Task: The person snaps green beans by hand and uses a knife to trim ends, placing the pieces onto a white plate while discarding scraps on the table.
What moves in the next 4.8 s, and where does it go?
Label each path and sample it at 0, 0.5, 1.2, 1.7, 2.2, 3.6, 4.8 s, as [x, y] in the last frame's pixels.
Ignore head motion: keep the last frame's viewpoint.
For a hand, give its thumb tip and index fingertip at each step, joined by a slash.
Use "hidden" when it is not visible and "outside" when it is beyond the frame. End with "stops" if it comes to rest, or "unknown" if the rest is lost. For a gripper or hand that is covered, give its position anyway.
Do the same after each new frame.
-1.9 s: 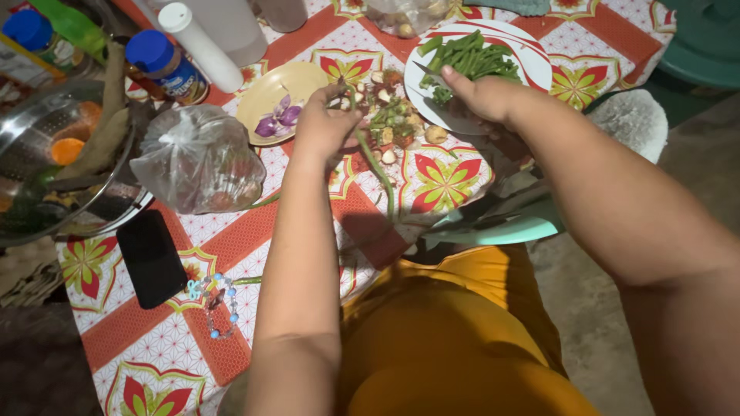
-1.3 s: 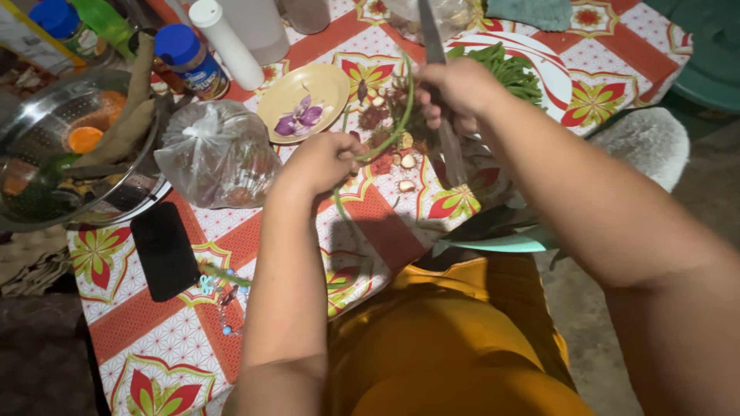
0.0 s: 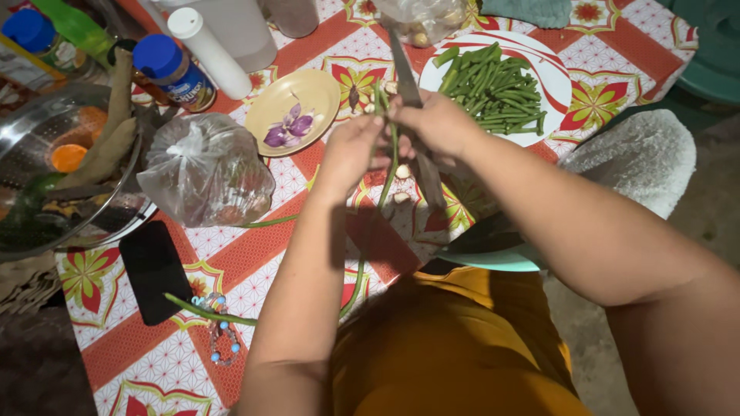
kitchen knife: [416, 118] [423, 110] [432, 103] [432, 108] [425, 160] [447, 152] [546, 139]
bunch of long green beans: [365, 243] [362, 243] [360, 244] [353, 242] [345, 244] [336, 242] [403, 199]
left hand: [378, 119]/[393, 125] [392, 129]/[403, 143] [396, 106]/[406, 117] [401, 125]/[407, 133] [386, 125]/[394, 133] [370, 129]/[378, 137] [490, 102]/[496, 115]
right hand: [394, 110]/[393, 114] [394, 113]/[399, 115] [403, 104]/[411, 108] [402, 100]/[410, 113] [397, 93]/[400, 126] [399, 114]/[410, 158] [518, 55]/[530, 92]

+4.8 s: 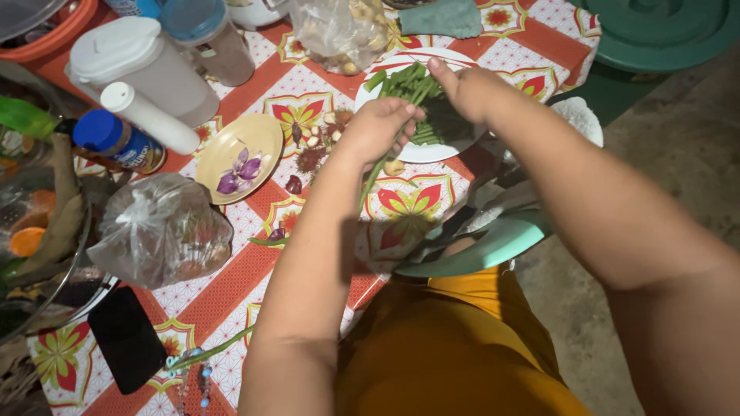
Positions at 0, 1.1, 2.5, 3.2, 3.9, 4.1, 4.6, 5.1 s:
kitchen knife: [476, 132] [475, 138] hidden [470, 147] [460, 121] [449, 116] [465, 85] [465, 115]
bunch of long green beans: [356, 214] [346, 207] [370, 198] [346, 174] [343, 180] [347, 180] [363, 182] [362, 162]
left hand: [413, 109]/[422, 119] [423, 102]/[418, 94] [408, 95]/[413, 110] [417, 109]/[413, 113] [397, 81]/[412, 108] [393, 73]/[407, 82] [402, 117]/[407, 122] [415, 94]/[417, 99]
right hand: [429, 62]/[455, 91] [433, 61]/[442, 115] [408, 92]/[420, 107] [417, 94]/[436, 132] [435, 61]/[417, 118] [405, 106]/[413, 112] [428, 80]/[438, 82] [418, 72]/[435, 97]

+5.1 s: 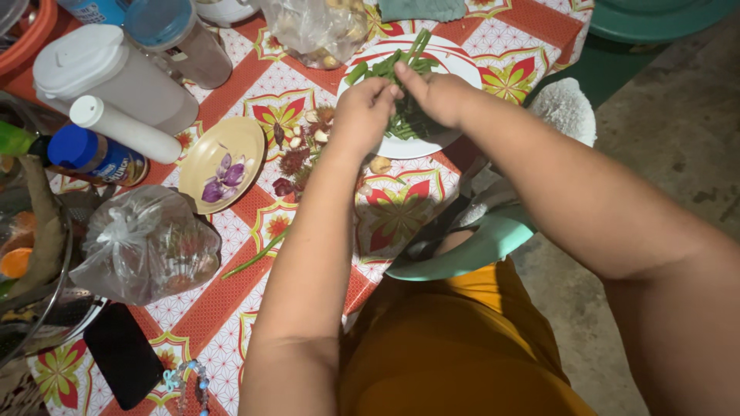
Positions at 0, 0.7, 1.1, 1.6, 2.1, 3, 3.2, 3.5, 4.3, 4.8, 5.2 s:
kitchen knife: [448, 105] [451, 138] [447, 110] [429, 99] [443, 82] [448, 141] [449, 145] [448, 115] [448, 80] [450, 136] [449, 136]
bunch of long green beans: [347, 162] [326, 171] [324, 180] [328, 180] [340, 165] [325, 165] [326, 163] [321, 175] [354, 130] [363, 115] [358, 123]
left hand: [394, 88]/[397, 92] [397, 97]/[393, 98] [388, 99]/[379, 88] [400, 100]/[389, 101] [386, 108]/[387, 113] [395, 95]/[392, 101] [389, 106]/[391, 104] [389, 100]/[381, 78] [383, 107]/[377, 100] [393, 92]/[385, 81] [393, 95]/[387, 92]
right hand: [395, 65]/[418, 89] [395, 76]/[420, 104] [414, 42]/[421, 108] [393, 87]/[403, 108] [407, 60]/[423, 82] [396, 75]/[419, 109] [399, 83]/[429, 131] [405, 54]/[422, 106] [411, 61]/[417, 71] [396, 66]/[409, 86] [402, 69]/[422, 99]

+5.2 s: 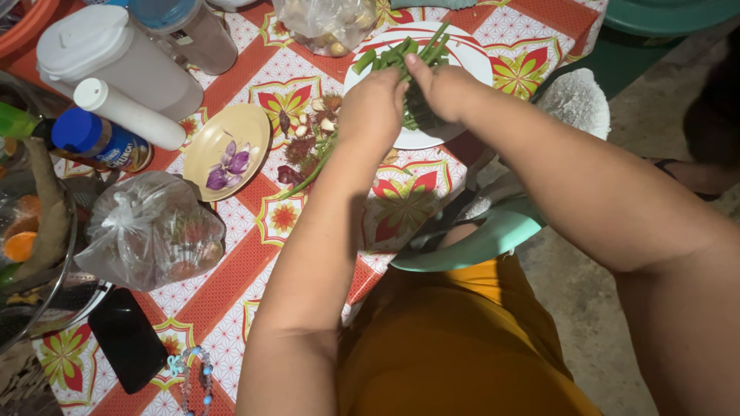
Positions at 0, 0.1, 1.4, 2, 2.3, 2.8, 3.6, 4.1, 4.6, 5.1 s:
kitchen knife: [458, 129] [459, 129] [456, 74] [461, 122] [458, 124] [461, 123] [456, 74] [459, 128] [464, 128] [448, 92]
bunch of long green beans: [365, 113] [345, 131] [375, 123] [389, 83] [390, 80] [371, 105] [389, 84] [400, 72] [400, 82] [383, 95]
left hand: [403, 85]/[397, 82] [402, 90]/[398, 90] [386, 107]/[390, 107] [391, 79]/[397, 79] [405, 83]/[403, 87] [398, 88]/[393, 89] [388, 91]/[385, 82] [403, 73]/[396, 69] [400, 93]/[397, 76] [390, 109]/[376, 99]
right hand: [412, 58]/[431, 91] [411, 61]/[435, 94] [417, 67]/[424, 66] [409, 51]/[418, 91] [404, 57]/[417, 83] [411, 61]/[440, 102] [419, 61]/[426, 65] [405, 49]/[411, 69] [408, 57]/[426, 109] [402, 69]/[419, 97]

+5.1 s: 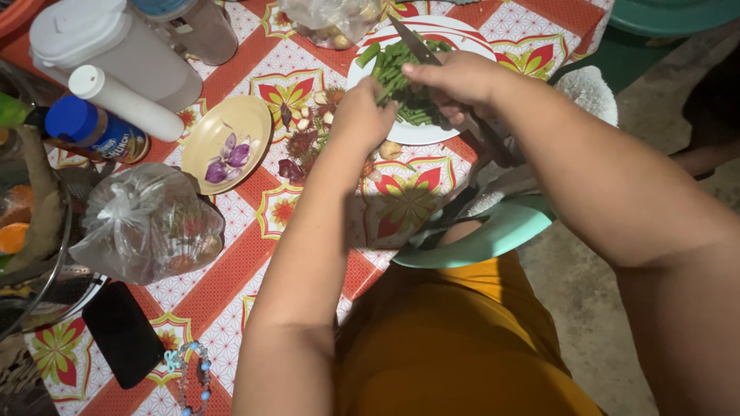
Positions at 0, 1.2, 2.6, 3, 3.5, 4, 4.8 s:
kitchen knife: [453, 90] [467, 120] [472, 124] [471, 116] [467, 123] [471, 117] [469, 123]
bunch of long green beans: [387, 91] [417, 58] [403, 73] [417, 55] [412, 62] [413, 72] [413, 71]
left hand: [394, 106]/[380, 95] [406, 75]/[401, 65] [417, 85]/[401, 70] [403, 80]/[405, 78] [397, 83]/[397, 74] [410, 88]/[406, 76] [394, 86]/[393, 76]
right hand: [408, 66]/[424, 94] [420, 43]/[431, 77] [409, 56]/[437, 102] [419, 44]/[447, 99] [414, 61]/[432, 88] [409, 50]/[426, 75] [415, 54]/[437, 83]

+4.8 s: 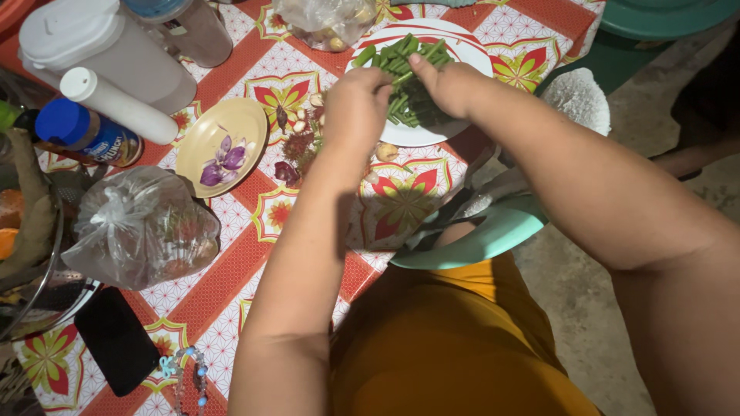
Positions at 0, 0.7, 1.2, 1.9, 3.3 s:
kitchen knife: [465, 125] [463, 103] [463, 125] [458, 129] [518, 66]
bunch of long green beans: [409, 73] [363, 64] [413, 63] [401, 75] hidden
left hand: [390, 88]/[389, 78] [366, 82]/[365, 73] [404, 82]/[403, 73] [400, 87]/[397, 81] [355, 77]/[353, 67]
right hand: [411, 56]/[433, 85] [421, 46]/[437, 92] [414, 49]/[439, 105] [412, 62]/[435, 114] [498, 67]/[503, 68]

